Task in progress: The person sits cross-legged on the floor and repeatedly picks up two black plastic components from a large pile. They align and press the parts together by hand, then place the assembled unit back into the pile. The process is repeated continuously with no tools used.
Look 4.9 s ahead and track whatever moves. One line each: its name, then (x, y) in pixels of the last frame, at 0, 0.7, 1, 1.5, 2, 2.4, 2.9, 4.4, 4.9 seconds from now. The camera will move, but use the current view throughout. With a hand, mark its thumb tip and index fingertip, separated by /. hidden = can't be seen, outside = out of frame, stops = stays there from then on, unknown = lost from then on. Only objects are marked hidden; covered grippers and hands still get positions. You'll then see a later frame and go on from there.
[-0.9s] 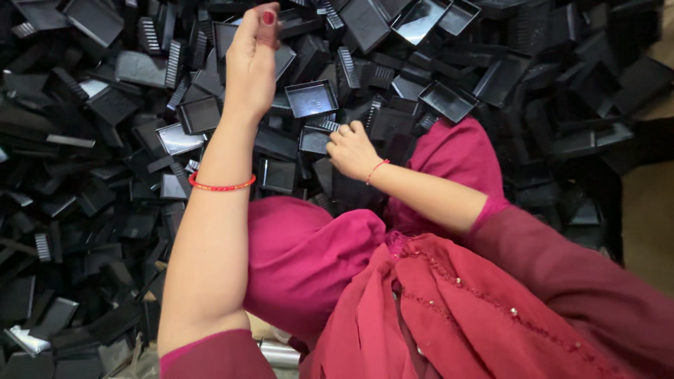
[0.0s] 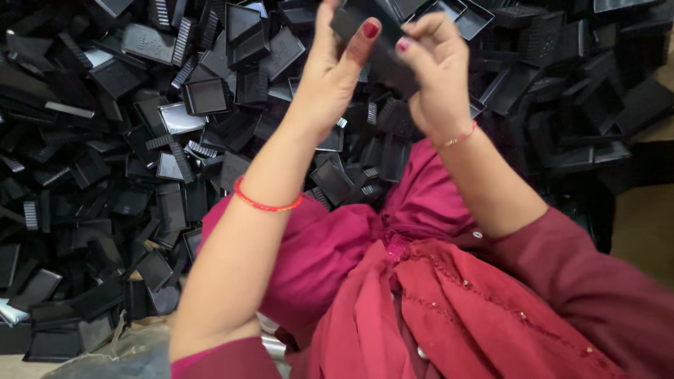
black plastic case half: (356, 26) (337, 52) (393, 60) (413, 40) (413, 36) (446, 39) hidden hidden hidden
black plastic case half: (394, 58) (382, 71) (408, 59) (439, 23) (430, 40) (459, 41) hidden hidden hidden
glossy black plastic tray: (312, 90) (312, 90) (312, 90) (312, 90) (312, 90) (312, 90) (312, 90) (317, 96) (335, 61)
left hand: (372, 26)/outside (320, 13)/outside (389, 46)/(393, 2) (413, 37)/outside (410, 34)/outside (416, 17)/(399, 22) outside unknown
right hand: (404, 45)/(417, 29) (413, 74)/(407, 61) (426, 37)/outside (452, 43)/outside (410, 84)/(429, 13) (491, 67)/(497, 57) unknown

